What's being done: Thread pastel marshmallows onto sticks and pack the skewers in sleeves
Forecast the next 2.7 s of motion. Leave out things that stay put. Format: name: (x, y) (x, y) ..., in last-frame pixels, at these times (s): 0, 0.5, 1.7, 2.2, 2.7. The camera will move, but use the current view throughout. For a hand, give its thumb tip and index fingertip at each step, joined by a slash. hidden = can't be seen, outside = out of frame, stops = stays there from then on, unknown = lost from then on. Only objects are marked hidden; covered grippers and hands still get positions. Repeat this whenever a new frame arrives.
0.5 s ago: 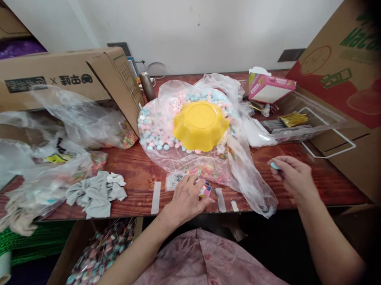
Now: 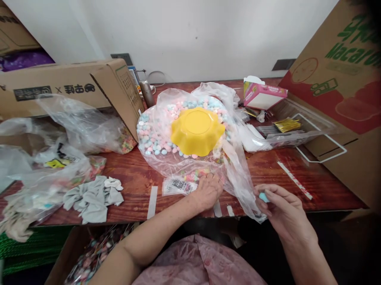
stack of printed sleeves: (183, 187) (189, 194) stops
blue marshmallow: (263, 197) (260, 190) hidden hidden hidden
left hand: (214, 192)/(220, 188) (218, 165)/(219, 166) (254, 131)/(252, 133) (198, 168)/(201, 169) (209, 154)/(211, 157)
right hand: (263, 192)/(259, 191) (260, 184)/(257, 185) (234, 194)/(225, 191) (269, 186)/(267, 185) (226, 168)/(220, 169)

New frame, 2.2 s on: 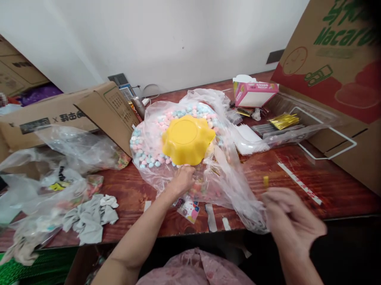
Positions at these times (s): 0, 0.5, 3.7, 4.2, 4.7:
yellow scalloped bowl: (188, 140) (188, 140) (92, 156) (94, 160) (94, 160)
large plastic bag of marshmallows: (189, 147) (187, 145) (183, 145) (182, 146) (156, 164)
stack of printed sleeves: (186, 207) (186, 207) (186, 207) (186, 207) (190, 199)
left hand: (191, 177)/(194, 178) (199, 163)/(202, 165) (88, 173)/(95, 171) (134, 196)/(133, 204) (182, 212)/(180, 205)
right hand: (262, 194)/(258, 194) (217, 176)/(211, 177) (249, 168)/(243, 164) (205, 146)/(207, 149) (190, 145)/(194, 149)

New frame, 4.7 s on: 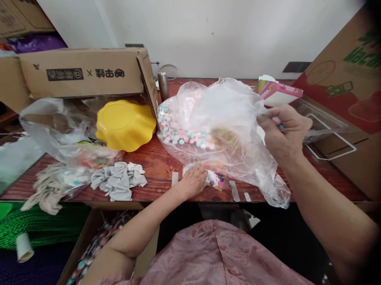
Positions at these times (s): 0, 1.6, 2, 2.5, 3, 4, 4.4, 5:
large plastic bag of marshmallows: (217, 131) (211, 125) (213, 126) (214, 127) (216, 129) (209, 134) (207, 134) (214, 138)
stack of printed sleeves: (208, 177) (209, 180) (210, 181) (210, 184) (209, 185) (206, 186) stops
left hand: (209, 185)/(206, 179) (209, 185)/(207, 174) (210, 183)/(211, 175) (207, 189)/(212, 185) (190, 154)/(172, 133) (151, 165)/(149, 143) (179, 175)/(182, 149) (180, 179)/(188, 160)
right hand: (259, 117)/(259, 122) (211, 156)/(208, 157) (215, 158)/(211, 158) (216, 162)/(212, 163) (193, 177)/(189, 183) (171, 207)/(162, 205) (228, 186)/(219, 185) (236, 183)/(230, 182)

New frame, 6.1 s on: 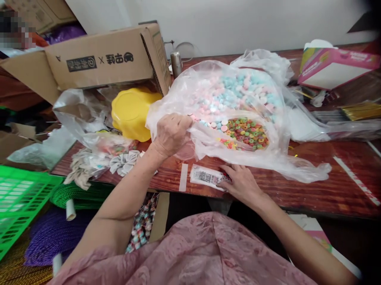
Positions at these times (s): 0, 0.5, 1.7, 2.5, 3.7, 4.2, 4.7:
large plastic bag of marshmallows: (229, 119) (228, 134) (227, 139) (221, 138) (227, 129) (227, 136) (223, 134)
left hand: (184, 128)/(186, 130) (180, 175)/(180, 183) unknown
right hand: (220, 179)/(219, 168) (254, 177)/(237, 169) (269, 191)/(262, 185) (240, 182)/(232, 171) (178, 199)/(166, 194) unknown

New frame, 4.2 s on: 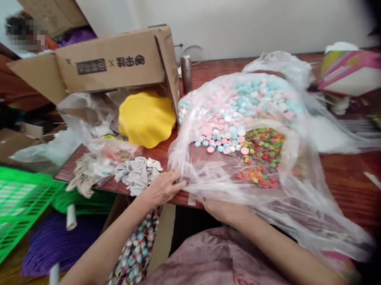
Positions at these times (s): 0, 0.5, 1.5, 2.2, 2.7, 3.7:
large plastic bag of marshmallows: (247, 146) (238, 144) (239, 142) (254, 140) (243, 140) (243, 140)
crumpled gray gloves: (138, 173) (138, 173) (138, 173) (138, 173) (148, 172) (148, 176)
beige work gloves: (85, 175) (85, 175) (85, 175) (85, 175) (85, 175) (83, 166)
left hand: (179, 184)/(185, 183) (204, 200)/(208, 189) (250, 220)/(245, 210) (220, 207)/(220, 204) (144, 171)/(146, 170) (91, 179)/(88, 187)

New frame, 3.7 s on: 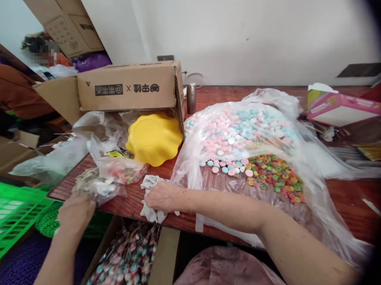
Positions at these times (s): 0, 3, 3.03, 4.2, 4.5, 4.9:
beige work gloves: (85, 184) (84, 197) stops
bunch of white sticks: hidden outside outside (255, 180) (259, 182) (263, 181)
left hand: (92, 199)/(88, 208) (230, 217)/(228, 214) (230, 216)/(228, 214) (223, 176)/(218, 178) (218, 170)/(219, 173) (216, 171)/(221, 172)
right hand: (152, 204)/(152, 209) outside outside (252, 192)/(250, 195) (256, 195)/(248, 193) (256, 192)/(264, 205)

